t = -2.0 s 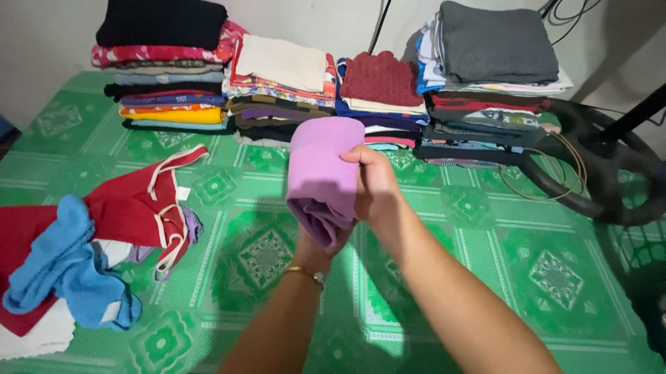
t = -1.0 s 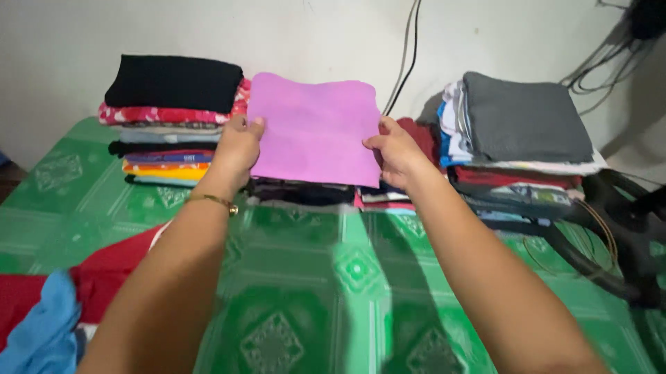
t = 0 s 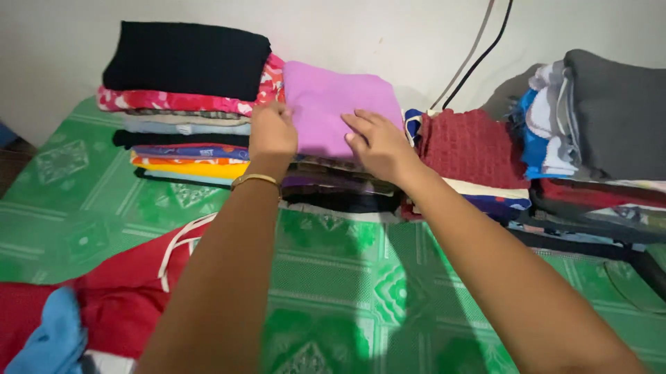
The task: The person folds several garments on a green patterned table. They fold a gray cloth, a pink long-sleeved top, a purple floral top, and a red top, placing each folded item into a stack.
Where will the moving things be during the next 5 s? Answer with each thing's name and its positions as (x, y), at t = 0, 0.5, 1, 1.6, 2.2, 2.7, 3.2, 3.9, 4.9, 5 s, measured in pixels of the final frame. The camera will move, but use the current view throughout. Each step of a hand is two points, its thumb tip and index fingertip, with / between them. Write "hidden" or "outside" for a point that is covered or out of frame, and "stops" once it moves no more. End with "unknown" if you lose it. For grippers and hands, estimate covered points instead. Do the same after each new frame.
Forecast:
purple floral top: (196, 323) (196, 323) (196, 323) (196, 323) (196, 323) (203, 341) (231, 328) (335, 356) outside outside
red top with white trim: (114, 296) (114, 296) (114, 296) (56, 299) (67, 291) (97, 263) stops
light blue garment: (50, 338) (50, 338) (50, 338) (65, 354) (82, 354) (83, 356) (71, 371) stops
left hand: (287, 113)/(286, 111) (279, 215)/(289, 198) (207, 309)/(222, 283) outside/(93, 366) outside/(140, 370) outside/(151, 336) (168, 364)/(167, 345) (225, 336)/(229, 327) (284, 365)/(291, 341) (282, 373)/(289, 346)
right hand: (349, 136)/(345, 115) (371, 208)/(355, 188) (288, 280)/(277, 258) outside/(170, 329) (150, 306)/(148, 294) (240, 346)/(228, 318) (308, 286)/(298, 268) (473, 325)/(466, 303) (430, 367)/(431, 345) (445, 372)/(445, 359)

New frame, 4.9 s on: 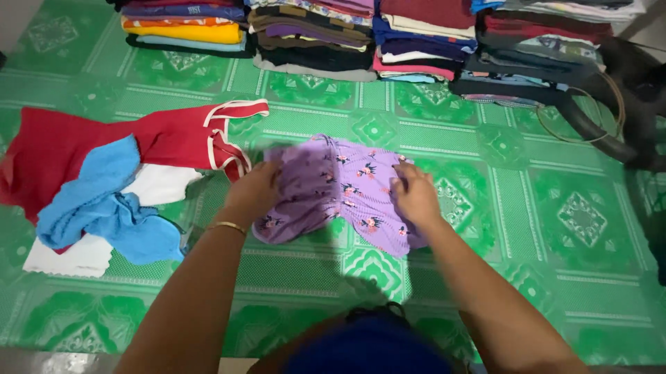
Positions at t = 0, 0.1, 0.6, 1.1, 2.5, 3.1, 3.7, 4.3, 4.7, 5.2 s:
purple floral top: (338, 192) (341, 203) (349, 216) (350, 219) (346, 217) (344, 218) (348, 187) (352, 190) (359, 179) (356, 124)
left hand: (276, 176)/(281, 163) (275, 184)/(280, 170) (307, 190)/(322, 168) (324, 203)/(336, 181) (318, 215)/(319, 205) (265, 187)/(257, 178) (254, 145)/(246, 140) (254, 157)/(258, 157) (275, 118)/(277, 124) (287, 168)/(280, 164)
right hand: (393, 183)/(395, 168) (405, 185)/(406, 177) (409, 201)/(402, 177) (408, 203)/(405, 175) (408, 200)/(408, 172) (407, 178)/(417, 177) (435, 151)/(447, 136) (447, 150)/(442, 140) (441, 137)/(432, 130) (428, 175)/(437, 166)

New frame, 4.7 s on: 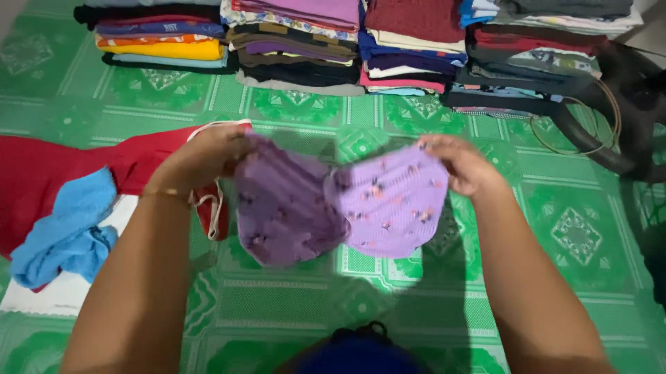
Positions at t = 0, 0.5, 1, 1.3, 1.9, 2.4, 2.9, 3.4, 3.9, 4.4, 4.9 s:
purple floral top: (341, 203) (340, 142) (340, 150) (338, 149) (334, 166) (334, 157) (375, 167) (394, 193) (389, 221) (405, 231) (410, 226)
left hand: (253, 142)/(256, 147) (270, 189)/(262, 185) (268, 236)/(266, 226) (236, 194)/(234, 193) (268, 242)/(255, 225) (304, 236)/(301, 201) (328, 211)/(320, 186) (291, 264)/(299, 253) (236, 253)/(235, 233) (366, 308)/(372, 288) (352, 285)/(355, 275)
right hand: (426, 155)/(417, 148) (416, 191)/(425, 182) (385, 239)/(389, 221) (412, 209)/(416, 208) (362, 241)/(356, 225) (375, 189)/(373, 165) (370, 213)/(392, 204) (416, 227)/(426, 202) (420, 277)/(424, 253) (458, 311)/(445, 291) (462, 285)/(457, 279)

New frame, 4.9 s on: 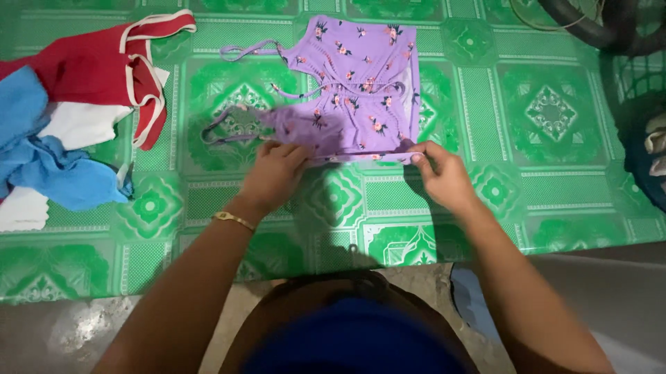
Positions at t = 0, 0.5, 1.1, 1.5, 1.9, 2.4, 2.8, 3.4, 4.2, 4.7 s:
purple floral top: (359, 93) (357, 87) (366, 57) (365, 59) (366, 57) (371, 37) (367, 40) (373, 51) (373, 55) (369, 67)
left hand: (306, 165)/(308, 155) (300, 130)/(301, 122) (310, 19)/(310, 6) (321, 24)/(316, 1) (329, 34)/(326, 13) outside (313, 45)/(314, 21) (251, 79)/(250, 56) (254, 104)/(239, 67) (243, 70)/(239, 69)
right hand: (416, 155)/(412, 151) (427, 120)/(420, 125) (431, 31)/(426, 31) (423, 24)/(422, 19) (408, 31)/(423, 12) (424, 12)/outside (391, 33)/(400, 6) (373, 72)/(377, 40) (354, 82)/(358, 59) (411, 79)/(439, 71)

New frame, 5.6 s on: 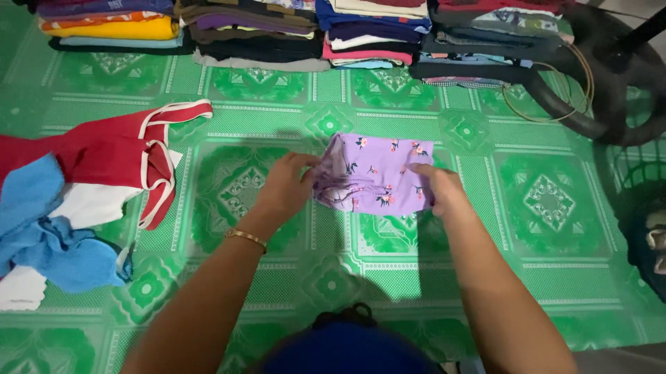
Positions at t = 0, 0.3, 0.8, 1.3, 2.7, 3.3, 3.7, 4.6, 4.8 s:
purple floral top: (375, 173) (366, 172) (340, 171) (346, 164) (348, 53) outside outside stops
left hand: (313, 174)/(317, 161) (316, 165)/(318, 158) (319, 173)/(309, 167) (292, 168)/(278, 160) (316, 26)/(324, 27) outside outside outside outside
right hand: (414, 166)/(418, 169) (396, 159)/(396, 147) (358, 164)/(351, 150) (321, 184)/(337, 161) (382, 49)/(369, 37) outside outside outside outside

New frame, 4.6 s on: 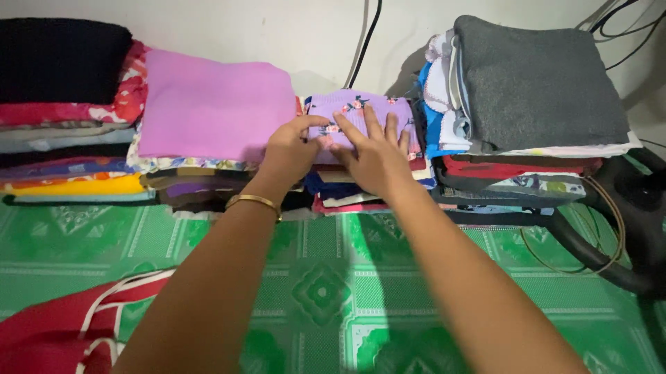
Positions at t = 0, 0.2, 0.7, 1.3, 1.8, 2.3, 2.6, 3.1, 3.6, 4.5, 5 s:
red top with white trim: (57, 332) (57, 332) (57, 332) (57, 332) outside (96, 264) (132, 249) (163, 280) (243, 269) (229, 362) (262, 312)
left hand: (324, 142)/(324, 122) (314, 153)/(315, 129) (240, 278)/(241, 238) outside outside outside outside outside outside outside outside
right hand: (335, 152)/(336, 115) (328, 152)/(332, 117) (272, 263)/(283, 218) outside outside outside (106, 329)/(112, 299) (151, 333)/(149, 343) (263, 356)/(261, 349) outside outside/(281, 363)

